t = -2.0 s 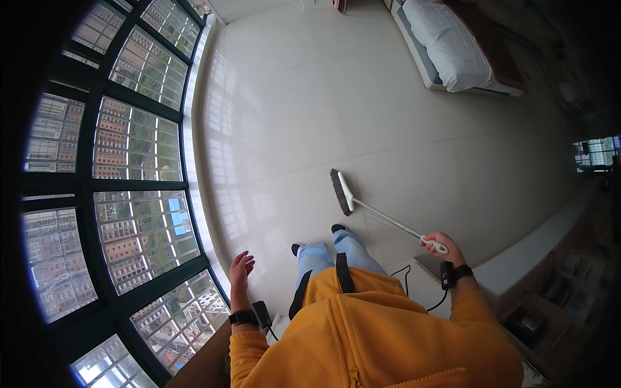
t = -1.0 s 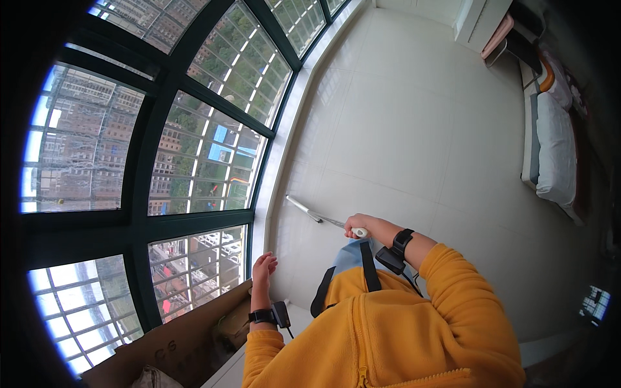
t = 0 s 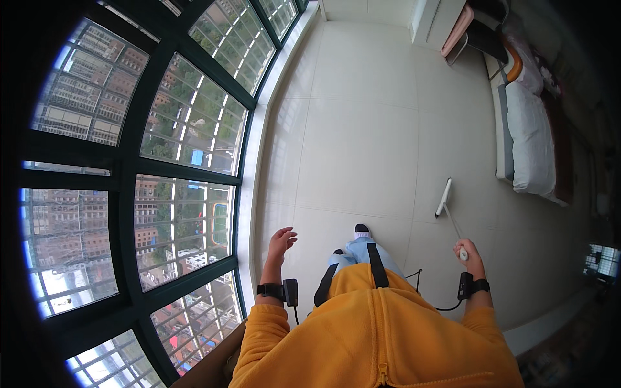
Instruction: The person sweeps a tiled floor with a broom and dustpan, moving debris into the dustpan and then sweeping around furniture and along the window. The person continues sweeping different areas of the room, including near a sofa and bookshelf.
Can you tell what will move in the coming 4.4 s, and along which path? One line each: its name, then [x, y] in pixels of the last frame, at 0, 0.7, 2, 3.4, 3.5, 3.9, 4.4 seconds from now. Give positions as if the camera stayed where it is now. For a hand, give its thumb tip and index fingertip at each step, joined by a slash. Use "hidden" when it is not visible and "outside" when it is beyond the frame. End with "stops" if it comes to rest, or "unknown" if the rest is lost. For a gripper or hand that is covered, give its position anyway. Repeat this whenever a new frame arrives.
white broom with metal handle: [450, 218] [300, 190] [328, 112] [372, 67] [343, 60] [323, 34] [394, 34]
left hand: [289, 232]/[291, 229] [296, 209]/[298, 207] [296, 138]/[301, 140] [295, 94]/[296, 96] [287, 94]/[289, 96] [268, 82]/[271, 84] [297, 46]/[299, 50]
right hand: [459, 245]/[460, 246] [332, 197]/[332, 197] [364, 125]/[363, 127] [404, 85]/[406, 85] [371, 72]/[373, 72] [342, 39]/[344, 38] [414, 44]/[414, 45]

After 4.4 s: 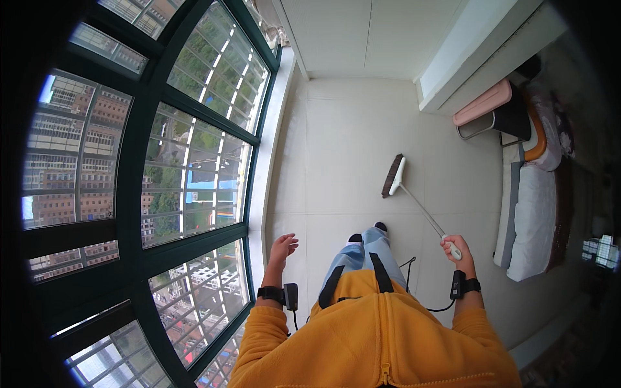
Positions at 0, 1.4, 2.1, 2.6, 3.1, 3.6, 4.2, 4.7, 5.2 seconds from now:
white broom with metal handle: [419, 206] [433, 147] [357, 72] [439, 166] [468, 216] [476, 164] [490, 261] [519, 159] [521, 197]
left hand: [290, 238]/[293, 235] [304, 153]/[307, 153] [284, 123]/[287, 126] [341, 103]/[342, 107] [372, 125]/[373, 127] [396, 144]/[394, 146] [458, 167]/[454, 168] [463, 123]/[460, 126] [487, 127]/[482, 129]
right hand: [442, 238]/[442, 240] [461, 179]/[461, 181] [373, 90]/[372, 92] [448, 213]/[444, 214] [450, 252]/[450, 253] [468, 190]/[469, 189] [473, 273]/[472, 273] [507, 175]/[506, 176] [513, 225]/[511, 222]

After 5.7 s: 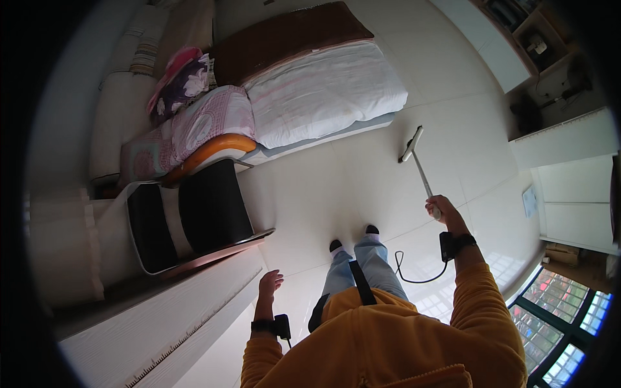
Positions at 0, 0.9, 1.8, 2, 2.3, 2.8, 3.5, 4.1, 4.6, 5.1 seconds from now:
white broom with metal handle: [421, 172] [450, 196] [432, 95] [420, 72] [401, 54] [394, 50] [416, 85] [363, 170] [359, 169] [464, 162]
left hand: [275, 273]/[278, 271] [310, 235]/[311, 233] [256, 151]/[261, 151] [259, 142]/[262, 143] [266, 116]/[269, 117] [252, 128]/[255, 129] [264, 159]/[267, 158] [308, 198]/[311, 198] [313, 212]/[316, 213] [350, 190]/[352, 191]
right hand: [430, 202]/[432, 203] [471, 219]/[471, 219] [448, 115]/[449, 117] [435, 83]/[437, 84] [416, 61]/[418, 62] [406, 49]/[409, 50] [440, 97]/[441, 99] [413, 192]/[406, 194] [396, 190]/[393, 188] [469, 196]/[469, 196]

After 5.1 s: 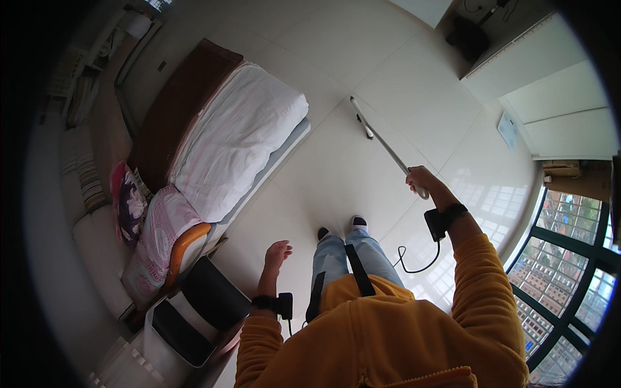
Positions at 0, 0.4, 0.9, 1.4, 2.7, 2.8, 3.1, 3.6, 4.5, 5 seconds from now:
white broom with metal handle: [386, 146] [413, 212] [428, 218] [447, 298] [449, 127] [460, 134] [481, 165] [446, 121] [498, 161] [484, 126]
left hand: [285, 244]/[288, 242] [301, 223]/[304, 222] [322, 207]/[324, 206] [375, 192]/[376, 193] [446, 168]/[433, 181] [455, 170]/[444, 181] [473, 165]/[472, 172] [431, 129]/[429, 133] [421, 91]/[420, 95] [390, 66]/[389, 70]
right hand: [409, 182]/[410, 181] [443, 233]/[443, 233] [445, 268]/[442, 263] [424, 322]/[424, 324] [429, 162]/[423, 167] [437, 164]/[431, 168] [459, 172]/[457, 173] [410, 126]/[408, 129] [497, 198]/[498, 201] [470, 132]/[471, 133]

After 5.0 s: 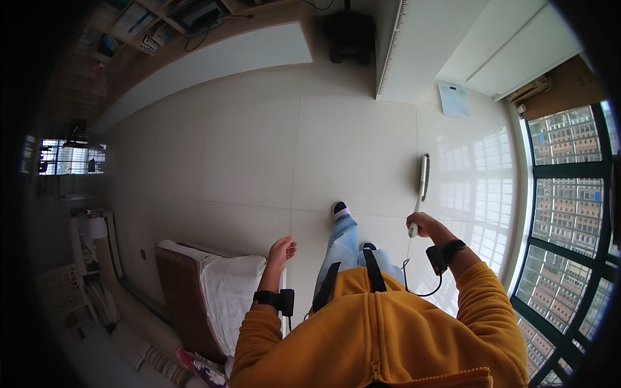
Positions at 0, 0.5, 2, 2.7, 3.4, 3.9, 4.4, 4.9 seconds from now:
white broom with metal handle: [419, 197] [286, 153] [226, 98] [209, 91] [196, 80] [192, 72] [169, 109] [206, 102]
left hand: [289, 240]/[291, 238] [267, 246]/[271, 243] [230, 215]/[234, 213] [211, 186]/[216, 186] [204, 155]/[208, 157] [202, 156]/[206, 157] [227, 158]/[230, 161] [254, 111]/[257, 115]
right hand: [407, 222]/[409, 222] [311, 176]/[314, 176] [252, 90]/[254, 91] [221, 89]/[222, 88] [207, 82]/[208, 81] [204, 66]/[205, 63] [179, 89]/[182, 86] [200, 74]/[204, 74]

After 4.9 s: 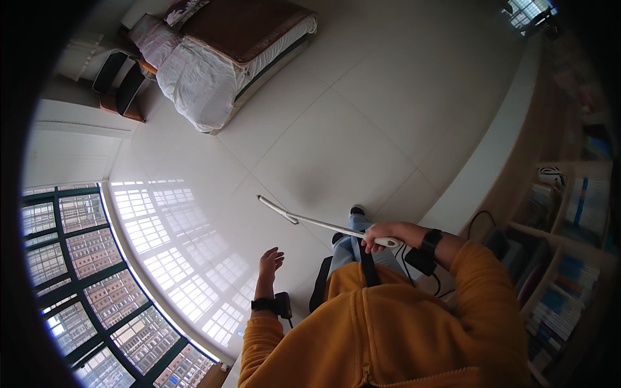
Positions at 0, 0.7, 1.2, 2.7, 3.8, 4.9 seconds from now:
white broom with metal handle: [324, 225] [399, 149] [410, 138] [290, 177] [306, 196] [317, 92]
left hand: [275, 253]/[277, 248] [294, 261]/[295, 256] [319, 243]/[319, 239] [301, 257]/[302, 254] [282, 252]/[284, 248] [285, 220]/[287, 218]
right hand: [368, 245]/[366, 246] [440, 153]/[440, 156] [450, 159]/[450, 161] [330, 162]/[331, 164] [363, 191]/[362, 190] [360, 81]/[358, 87]

